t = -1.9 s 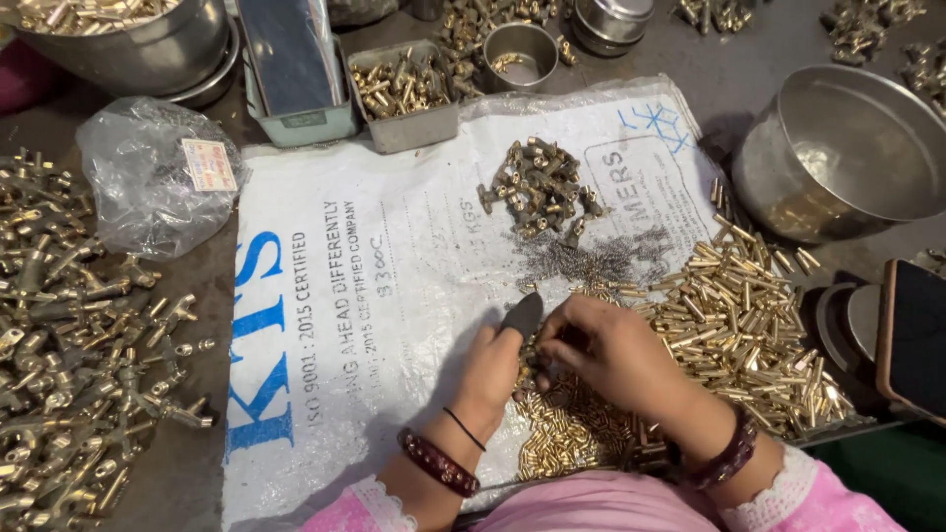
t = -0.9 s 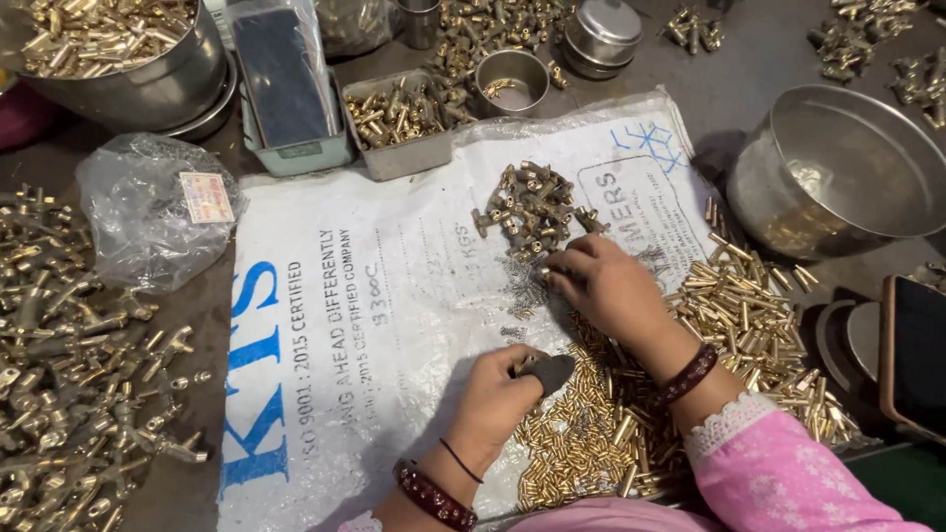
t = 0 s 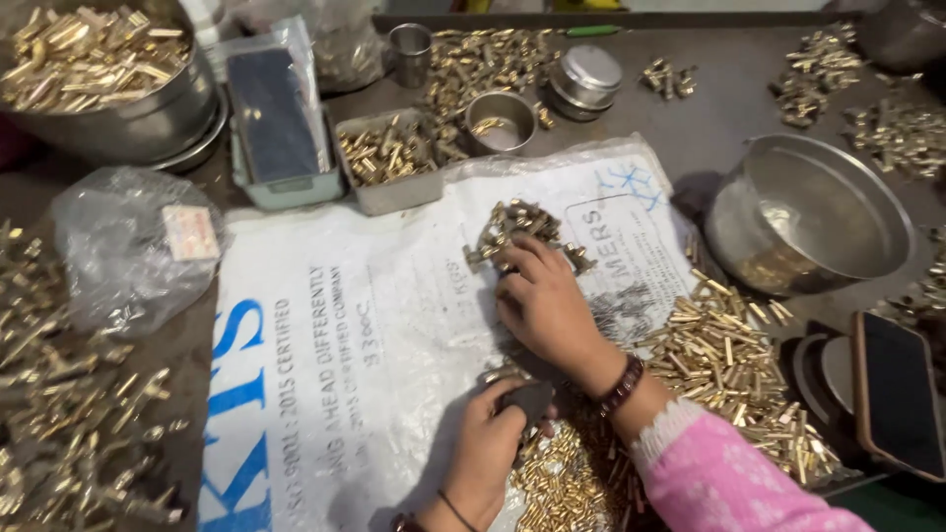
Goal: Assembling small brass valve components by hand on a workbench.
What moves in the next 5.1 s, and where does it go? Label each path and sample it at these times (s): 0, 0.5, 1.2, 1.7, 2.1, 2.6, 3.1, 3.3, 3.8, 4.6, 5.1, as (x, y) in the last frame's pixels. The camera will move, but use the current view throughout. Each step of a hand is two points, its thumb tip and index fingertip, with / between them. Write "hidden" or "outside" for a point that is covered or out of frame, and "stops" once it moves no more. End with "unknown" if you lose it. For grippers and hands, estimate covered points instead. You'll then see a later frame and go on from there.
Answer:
brass valve body: (497, 377) (516, 372) (534, 396) (590, 435) (555, 441) (521, 470) (587, 453) (584, 459) (563, 458) (521, 456) (532, 439)
left hand: (528, 407)/(547, 392) (525, 402)/(497, 363) (527, 430)/(526, 393) (586, 475)/(592, 425) (562, 477)/(568, 438) (532, 486)/(553, 467) (595, 481)/(604, 455) (596, 490)/(610, 461) (554, 429)/(587, 444) (503, 416)/(533, 436) (516, 404)/(544, 410)
right hand: (505, 301)/(506, 285) (620, 404)/(610, 379) (660, 441)/(645, 420) (624, 434)/(617, 419) (695, 326)/(688, 309) (697, 307)/(701, 293) (618, 419)/(605, 409) (619, 440)/(603, 427) (589, 383)/(579, 370) (564, 393)/(564, 382) (570, 425)/(573, 405)

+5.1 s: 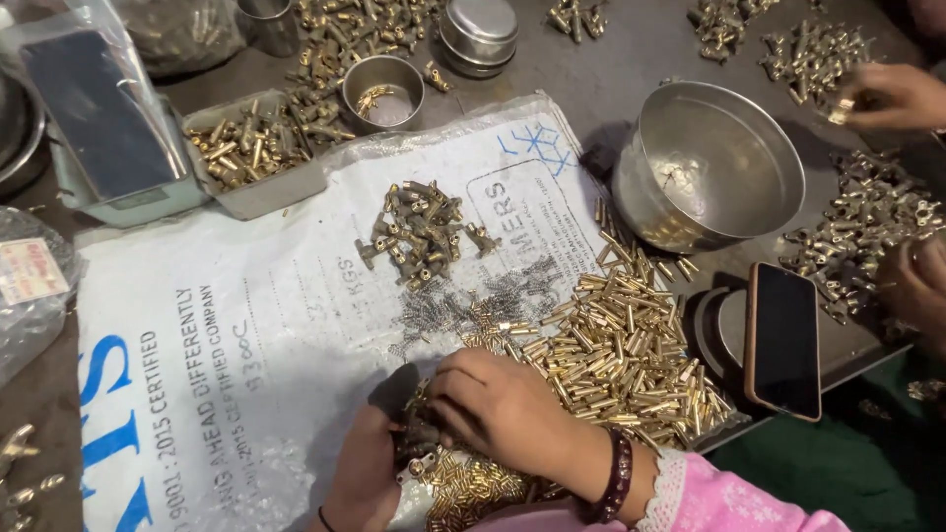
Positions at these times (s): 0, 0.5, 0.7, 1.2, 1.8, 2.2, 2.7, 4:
brass valve body: (480, 239) (480, 239) (480, 239) (480, 239) (480, 239) (480, 239) (475, 276) (453, 381)
left hand: (401, 383)/(432, 385) (400, 385)/(437, 399) (402, 390)/(442, 404) (405, 396)/(440, 410) (409, 403)/(441, 405) (88, 430)/(61, 415) (302, 382)/(307, 335) (442, 420)/(459, 378)
right hand: (439, 409)/(439, 390) (432, 408)/(439, 394) (436, 416)/(444, 400) (434, 417)/(445, 403) (439, 414)/(447, 401) (478, 384)/(478, 379) (508, 278)/(492, 263) (479, 283)/(477, 278)

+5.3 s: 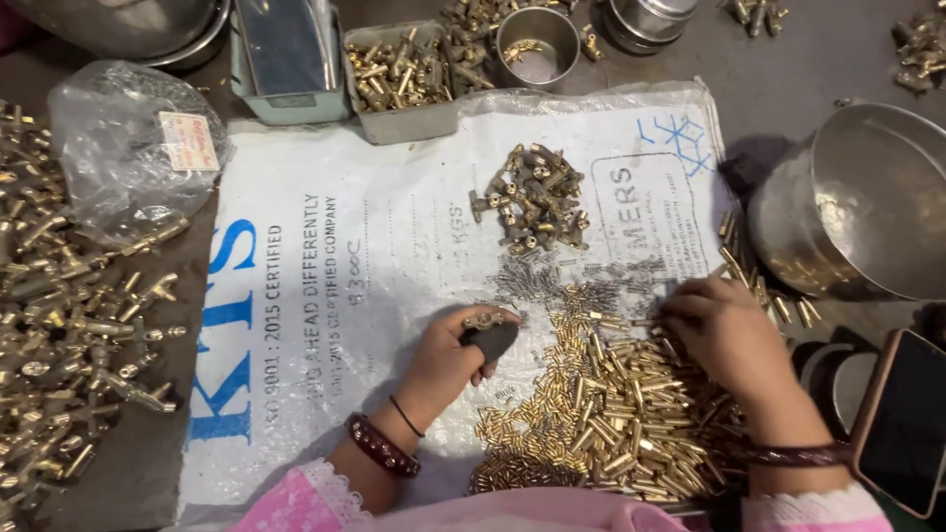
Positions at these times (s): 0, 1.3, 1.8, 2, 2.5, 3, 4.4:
brass valve body: (482, 321) (498, 380) (484, 345) (488, 350) (491, 361) hidden hidden
brass valve body: hidden hidden hidden hidden hidden (583, 221) (505, 341)
left hand: (499, 348)/(518, 328) (513, 357)/(526, 372) (474, 307)/(502, 353) (479, 314)/(504, 334) (490, 326)/(504, 337) (498, 354)/(523, 356) (513, 360)/(516, 336)
right hand: (674, 320)/(676, 299) (539, 312)/(534, 301) (524, 326)/(522, 310) (511, 350)/(500, 332) (513, 348)/(519, 336) (600, 219)/(600, 208) (679, 281)/(683, 265)

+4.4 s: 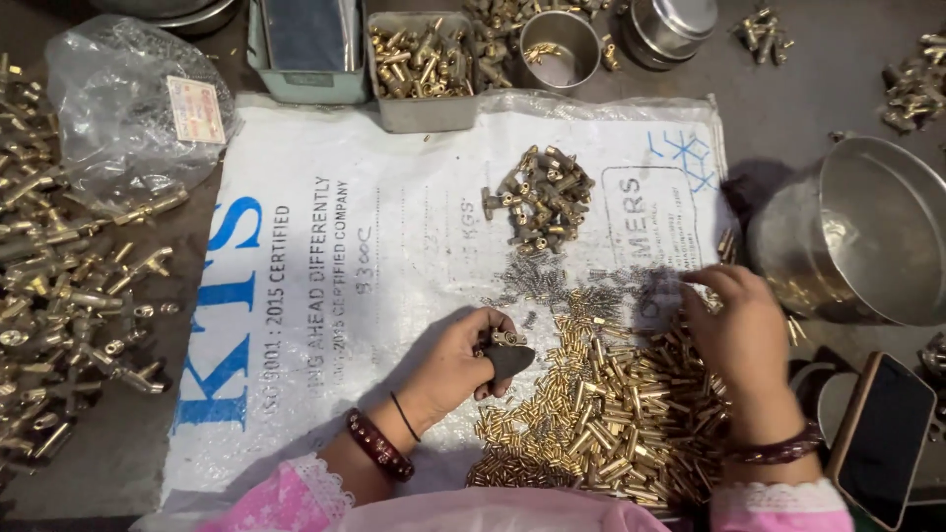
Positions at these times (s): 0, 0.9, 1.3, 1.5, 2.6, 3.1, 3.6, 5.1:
brass valve body: (506, 340) (517, 348) (501, 368) (497, 359) (495, 369) hidden hidden hidden
brass valve body: hidden hidden hidden hidden hidden (567, 223) (426, 272) (493, 335)
left hand: (513, 359)/(517, 335) (530, 372)/(536, 355) (516, 341)/(524, 359) (504, 338)/(519, 358) (502, 333)/(521, 346) (516, 342)/(529, 346) (452, 298)/(459, 267) (499, 355)/(516, 323)
right hand: (679, 292)/(683, 277) (548, 333)/(537, 314) (557, 335)/(558, 302) (573, 314)/(568, 301) (529, 351)/(531, 339) (567, 234)/(573, 222) (503, 308)/(501, 291) (533, 328)/(535, 322)

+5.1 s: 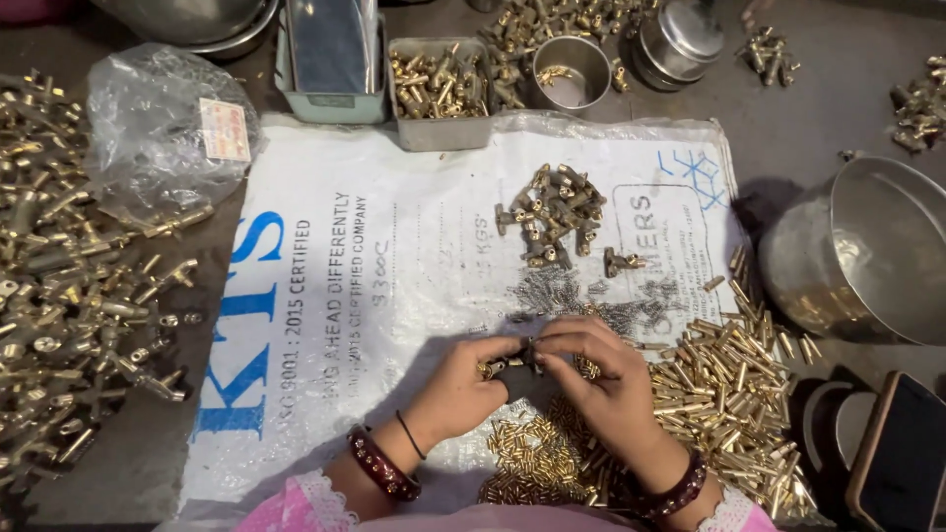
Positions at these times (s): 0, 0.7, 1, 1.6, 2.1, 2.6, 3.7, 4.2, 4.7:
brass valve body: (510, 361) (497, 350) (522, 372) (526, 387) (480, 350) (481, 358) (418, 298) hidden hidden
brass valve body: (621, 262) (621, 262) (621, 262) (621, 262) (621, 262) (621, 262) hidden hidden (463, 340)
long brass pin: hidden (704, 290) (544, 354) hidden hidden hidden hidden hidden hidden
left hand: (515, 380)/(533, 349) (500, 357)/(505, 325) (524, 397)/(539, 376) (533, 385)/(531, 397) (480, 308)/(496, 333) (487, 325)/(501, 342) (395, 282)/(414, 284) (188, 229)/(194, 183) (477, 357)/(493, 336)
right hand: (550, 355)/(552, 349) (699, 295)/(698, 282) (555, 365)/(541, 352) (543, 384)/(532, 366) (523, 331)/(522, 319) (525, 322)/(529, 310) (602, 267)/(608, 236) (609, 282)/(612, 263) (583, 338)/(579, 322)

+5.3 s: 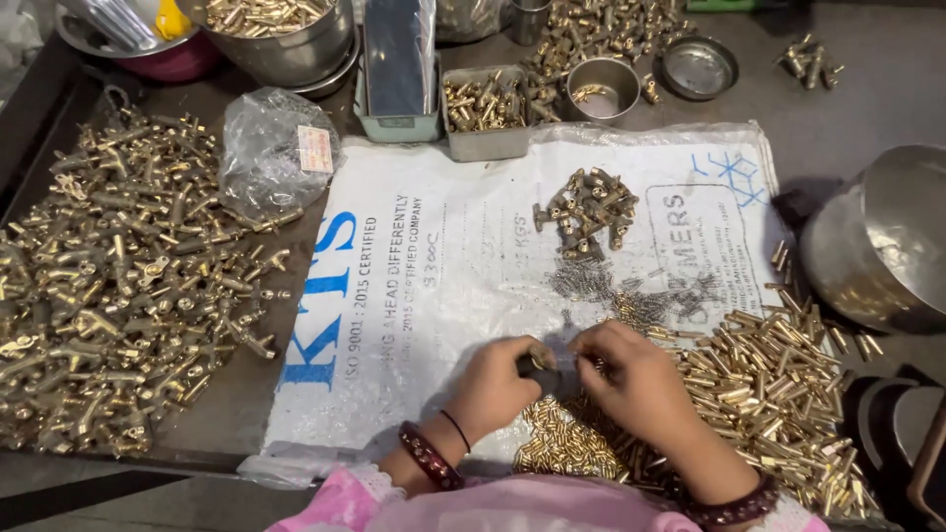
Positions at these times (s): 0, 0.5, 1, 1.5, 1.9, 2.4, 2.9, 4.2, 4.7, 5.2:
brass valve body: (535, 362) (552, 403) (512, 393) (602, 313) (590, 321) (563, 336) (572, 334) (552, 335) hidden hidden
left hand: (535, 380)/(545, 358) (557, 427)/(569, 396) (527, 408)/(542, 374) (586, 343)/(602, 308) (586, 352)/(607, 322) (572, 302)/(584, 328) (580, 305)/(593, 333) (568, 302)/(584, 322) (572, 325)/(591, 318) (550, 307)/(550, 278)
right hand: (580, 366)/(575, 346) (588, 414)/(580, 402) (670, 301)/(676, 285) (649, 300)/(641, 282) (629, 311)/(621, 284) (636, 329)/(636, 310) (621, 325)/(622, 310) (616, 258)/(615, 247) (617, 151)/(604, 141) (587, 246)/(577, 230)

